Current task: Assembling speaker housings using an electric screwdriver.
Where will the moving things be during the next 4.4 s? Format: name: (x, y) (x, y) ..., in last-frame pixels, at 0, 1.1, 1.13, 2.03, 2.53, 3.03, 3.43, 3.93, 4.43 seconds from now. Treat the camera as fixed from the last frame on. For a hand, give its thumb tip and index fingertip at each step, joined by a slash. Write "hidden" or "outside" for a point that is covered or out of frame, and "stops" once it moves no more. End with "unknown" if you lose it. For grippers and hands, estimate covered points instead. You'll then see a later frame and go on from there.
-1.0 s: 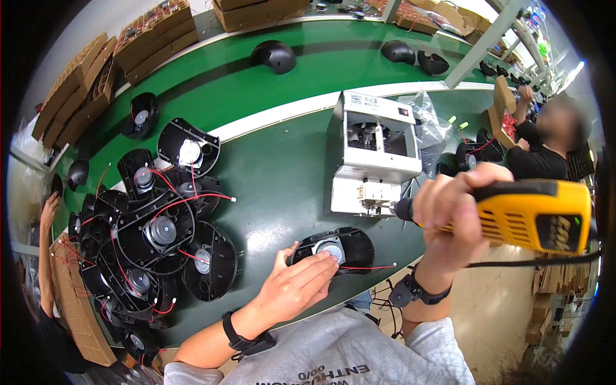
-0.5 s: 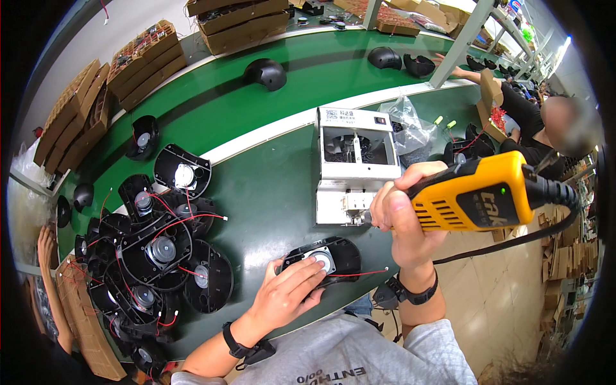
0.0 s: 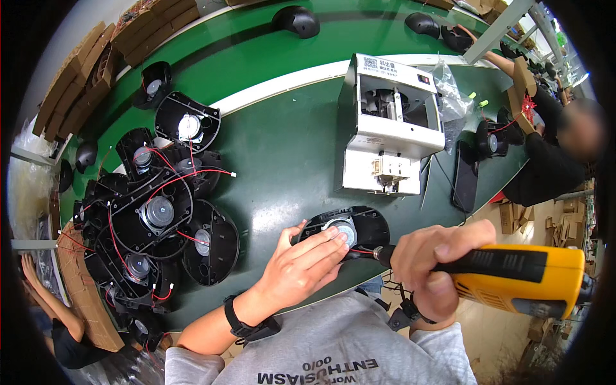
yellow electric screwdriver: (491, 272) (466, 252) (463, 254) (482, 91) stops
black speaker housing with red wire: (344, 232) (340, 234) (341, 233) (276, 33) (267, 51) (309, 40) stops
left hand: (334, 267)/(344, 248) (333, 267)/(342, 251) (335, 267)/(344, 251) (265, 48)/(254, 32) (279, 58)/(273, 44) (274, 68)/(269, 71) (311, 201)/(307, 191) (341, 303)/(332, 273) (349, 343)/(325, 312)
right hand: (414, 284)/(451, 247) (375, 261)/(395, 241) (374, 260)/(393, 240) (449, 178)/(471, 174) (434, 201)/(449, 186) (268, 296)/(277, 258) (311, 293)/(322, 275) (334, 316)/(334, 298) (337, 338)/(336, 316)

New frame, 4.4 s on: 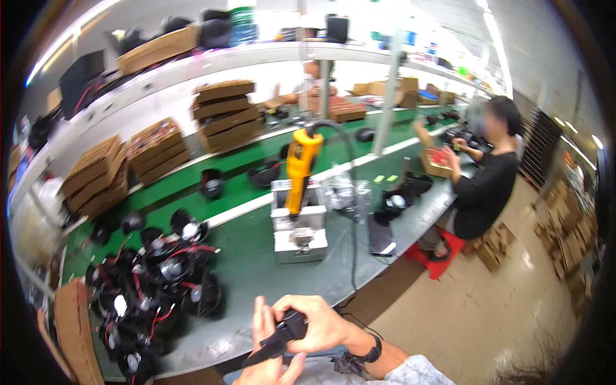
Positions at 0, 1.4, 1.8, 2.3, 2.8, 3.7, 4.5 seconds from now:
left hand: (304, 355)/(267, 307) (302, 339)/(302, 328) (302, 355)/(301, 338) (318, 335)/(312, 314) (364, 354)/(361, 307) (299, 382)/(297, 371) (308, 358)/(308, 361)
right hand: (286, 341)/(278, 315) (286, 277)/(279, 270) (303, 351)/(297, 324) (337, 375)/(346, 350) (374, 313)/(399, 283) (335, 185)/(343, 183) (325, 381)/(322, 371)

